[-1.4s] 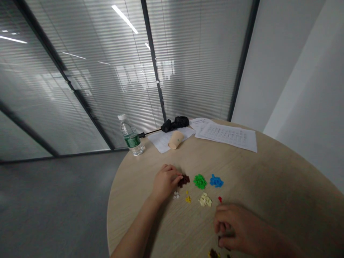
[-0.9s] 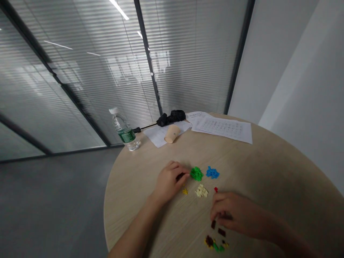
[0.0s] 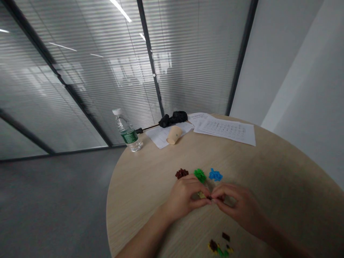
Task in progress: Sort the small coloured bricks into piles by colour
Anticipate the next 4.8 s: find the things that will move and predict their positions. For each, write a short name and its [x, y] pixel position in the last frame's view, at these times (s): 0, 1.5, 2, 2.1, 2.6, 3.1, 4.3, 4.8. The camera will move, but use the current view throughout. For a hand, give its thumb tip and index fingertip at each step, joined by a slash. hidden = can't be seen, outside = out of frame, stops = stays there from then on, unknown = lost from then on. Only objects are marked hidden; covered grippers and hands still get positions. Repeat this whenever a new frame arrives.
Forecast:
flat brown brick: [226, 237] hidden hidden [219, 206] [213, 193] [192, 177] hidden hidden
brown brick: [213, 245] [213, 245] [213, 245] [213, 245] [213, 245] [213, 245] [213, 245] [214, 210]
left hand: [215, 203]/[210, 200] [177, 172]/[179, 173] [175, 171]/[178, 171] [176, 170]/[179, 170] [207, 196]/[204, 192] [191, 177]/[193, 178] [179, 170]/[180, 170] [207, 197]/[207, 201]
right hand: [215, 198]/[213, 203] [226, 228]/[227, 230] [224, 218]/[223, 222] [221, 211]/[220, 215] [217, 194]/[213, 195] [217, 197]/[213, 194] [217, 251]/[210, 251] [215, 212]/[214, 215]

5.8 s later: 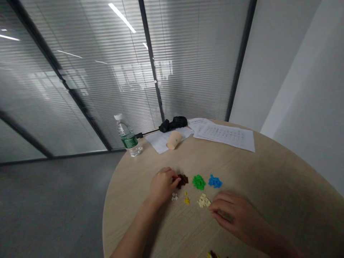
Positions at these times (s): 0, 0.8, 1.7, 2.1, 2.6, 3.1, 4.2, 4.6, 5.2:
left hand: [178, 179]/[178, 181] [186, 191]/[183, 176] [185, 190]/[189, 193] [187, 197]/[190, 200] [212, 214]/[212, 213] [195, 204]/[197, 206] [190, 205]/[193, 203] [191, 200]/[194, 201] [191, 200]/[193, 201]
right hand: [214, 212]/[211, 217] [212, 257]/outside [211, 250]/[209, 252] [211, 233]/[210, 238] [209, 207]/[212, 208] [209, 209]/[205, 210] [216, 253]/outside outside [215, 250]/[214, 257]

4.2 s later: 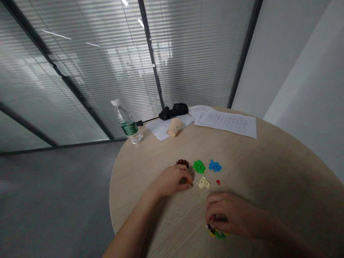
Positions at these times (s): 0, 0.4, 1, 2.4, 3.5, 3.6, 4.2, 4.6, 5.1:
left hand: [189, 186]/[192, 185] [191, 182]/[193, 183] [191, 182]/[192, 184] [213, 196]/[210, 197] [175, 173]/[176, 176] [177, 168]/[177, 171] [178, 166]/[178, 167] [180, 176]/[179, 178] [180, 175]/[178, 179]
right hand: [212, 226]/[209, 231] [214, 231]/[210, 231] [212, 223]/[211, 229] [214, 193]/[213, 198] [218, 185]/[214, 188] [217, 185]/[214, 189] [216, 187]/[214, 192] [214, 198]/[216, 205] [209, 222]/[204, 230]

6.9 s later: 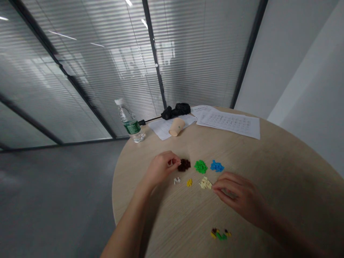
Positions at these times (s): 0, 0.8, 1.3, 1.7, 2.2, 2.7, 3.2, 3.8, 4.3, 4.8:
small yellow brick: [230, 234] [230, 234] [230, 234] [229, 234] [217, 186] [213, 187] hidden hidden hidden hidden
left hand: [179, 163]/[180, 165] [176, 176]/[178, 177] [179, 174]/[179, 175] [181, 175]/[178, 179] [215, 195]/[212, 189] [214, 193]/[212, 192] [189, 177]/[190, 180] [188, 179]/[190, 182] [190, 178]/[193, 180] [189, 178]/[193, 182]
right hand: [216, 188]/[215, 193] [220, 193]/[221, 200] [238, 236]/[230, 235] [235, 230]/[232, 234] [214, 188]/[218, 192] [211, 188]/[216, 194] [223, 228]/[219, 221] [231, 240]/[223, 235] [233, 236]/[228, 233] [234, 236]/[227, 236]

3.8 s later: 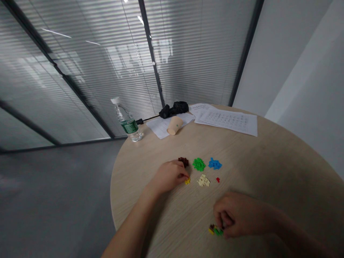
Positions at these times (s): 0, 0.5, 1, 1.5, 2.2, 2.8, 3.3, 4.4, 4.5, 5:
small yellow brick: [225, 230] [225, 231] [225, 231] [219, 214] [210, 188] [189, 179] [189, 181] hidden hidden hidden
tiny dark brick: [224, 228] [224, 228] [224, 228] [224, 228] [224, 228] [224, 228] [224, 228] [224, 228] [224, 228] [212, 186]
left hand: [186, 177]/[188, 180] [188, 176]/[191, 178] [187, 176]/[191, 180] [210, 196]/[209, 185] [214, 193]/[210, 191] [188, 177]/[189, 182] [188, 180]/[191, 183] [192, 177]/[193, 179] [192, 177]/[193, 179] [206, 185]/[208, 177]
right hand: [229, 236]/[221, 231] [231, 232]/[226, 229] [231, 231]/[225, 232] [210, 190]/[215, 194] [208, 188]/[215, 195] [213, 181]/[208, 179] [212, 183]/[207, 180] [230, 232]/[222, 233] [231, 230]/[223, 233] [213, 189]/[215, 193]

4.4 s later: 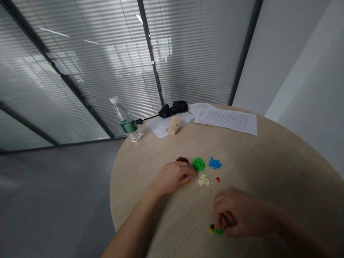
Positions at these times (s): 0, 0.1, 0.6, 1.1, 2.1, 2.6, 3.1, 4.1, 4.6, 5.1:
tiny dark brick: [224, 229] [224, 228] [212, 186] [210, 185] [200, 199] [196, 197] stops
small brown brick: [212, 226] [212, 226] [212, 226] [212, 226] [212, 226] [212, 224] [212, 217] hidden hidden hidden
left hand: [192, 177]/[193, 179] [192, 177]/[193, 179] [206, 185]/[208, 177] [211, 188]/[210, 187] [201, 203]/[200, 201] [203, 193]/[200, 192] [203, 186]/[201, 189] [210, 190]/[211, 189] [178, 161]/[179, 161] [180, 160]/[180, 160]
right hand: [230, 232]/[222, 234] [231, 230]/[224, 233] [214, 189]/[215, 192] unknown

